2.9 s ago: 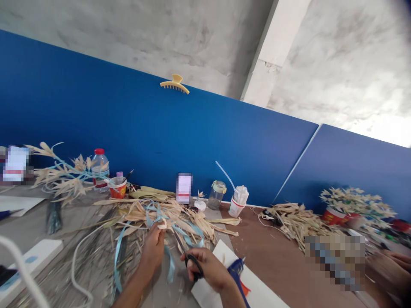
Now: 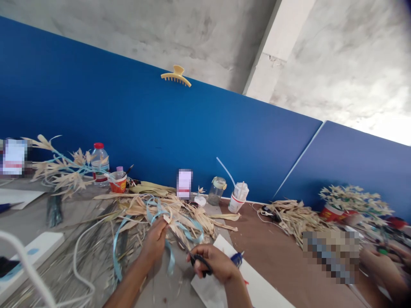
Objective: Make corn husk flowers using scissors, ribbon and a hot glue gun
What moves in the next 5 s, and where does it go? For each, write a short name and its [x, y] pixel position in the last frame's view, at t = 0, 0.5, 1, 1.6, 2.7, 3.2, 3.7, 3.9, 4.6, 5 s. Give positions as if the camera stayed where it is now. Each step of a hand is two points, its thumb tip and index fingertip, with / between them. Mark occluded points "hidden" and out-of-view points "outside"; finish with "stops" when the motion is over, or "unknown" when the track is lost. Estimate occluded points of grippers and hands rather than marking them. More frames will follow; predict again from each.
right hand: [193, 266]/[187, 262] [193, 265]/[187, 261] [191, 263]/[187, 261] [196, 265]/[191, 260] [198, 256]/[185, 255] [198, 256]/[184, 256] [198, 256]/[184, 254] stops

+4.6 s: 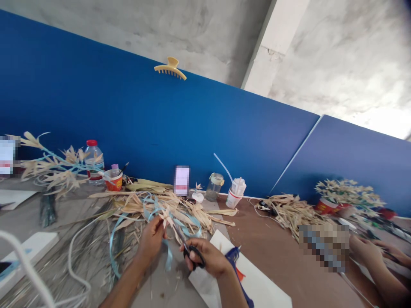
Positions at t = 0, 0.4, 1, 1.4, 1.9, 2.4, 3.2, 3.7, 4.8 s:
right hand: [190, 255]/[180, 254] [192, 252]/[180, 251] [194, 258]/[183, 257] [195, 256]/[184, 255] [195, 255]/[184, 255] [193, 256]/[186, 257] [195, 257]/[188, 256] [197, 254]/[187, 257] [198, 252]/[187, 255]

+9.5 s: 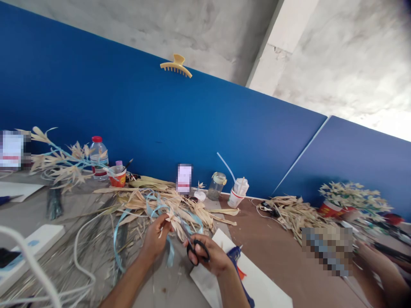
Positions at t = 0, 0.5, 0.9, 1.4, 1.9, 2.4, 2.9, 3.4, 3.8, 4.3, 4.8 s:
black-handled scissors: [193, 245] [193, 245] [193, 244] [193, 244] [194, 244] [195, 240] [195, 240] [193, 240] [194, 239] [194, 236] [204, 222]
small corn husk flower: [171, 218] [172, 219] [172, 218] [172, 218] [172, 218] [171, 218] [170, 217] [169, 216] [168, 215] [168, 220] [183, 232]
right hand: [197, 247]/[184, 246] [198, 245]/[184, 247] [197, 245]/[184, 246] [197, 243]/[184, 246] [196, 243]/[186, 246] [199, 240]/[188, 242] [198, 239]/[187, 240] [196, 242]/[186, 244] [197, 242]/[186, 243] [195, 238]/[188, 237] [195, 226]/[201, 217]

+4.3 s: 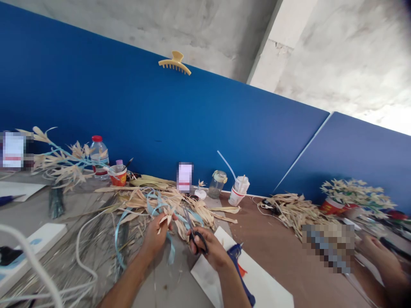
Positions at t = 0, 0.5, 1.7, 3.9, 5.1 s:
black-handled scissors: [195, 234] [205, 220] [200, 245] [196, 232] [196, 242]
small corn husk flower: [168, 218] [183, 230] [169, 215] [175, 219] [165, 215]
left hand: [172, 218]/[175, 221] [181, 231]/[185, 234] [169, 218]/[172, 217] [175, 220]/[177, 221] [168, 214]/[167, 220]
right hand: [196, 236]/[189, 235] [196, 225]/[201, 215] [206, 247]/[190, 247] [195, 233]/[189, 230] [192, 245]/[186, 244]

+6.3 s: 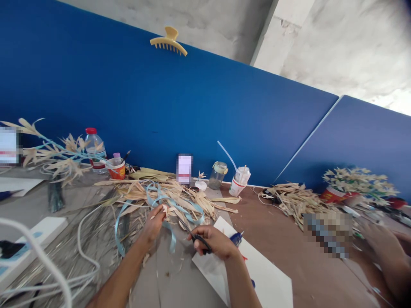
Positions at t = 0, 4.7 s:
black-handled scissors: [196, 239] [180, 248]
left hand: [168, 211]/[166, 215] [172, 208]/[174, 211]
right hand: [193, 246]/[187, 242] [186, 199]/[183, 205]

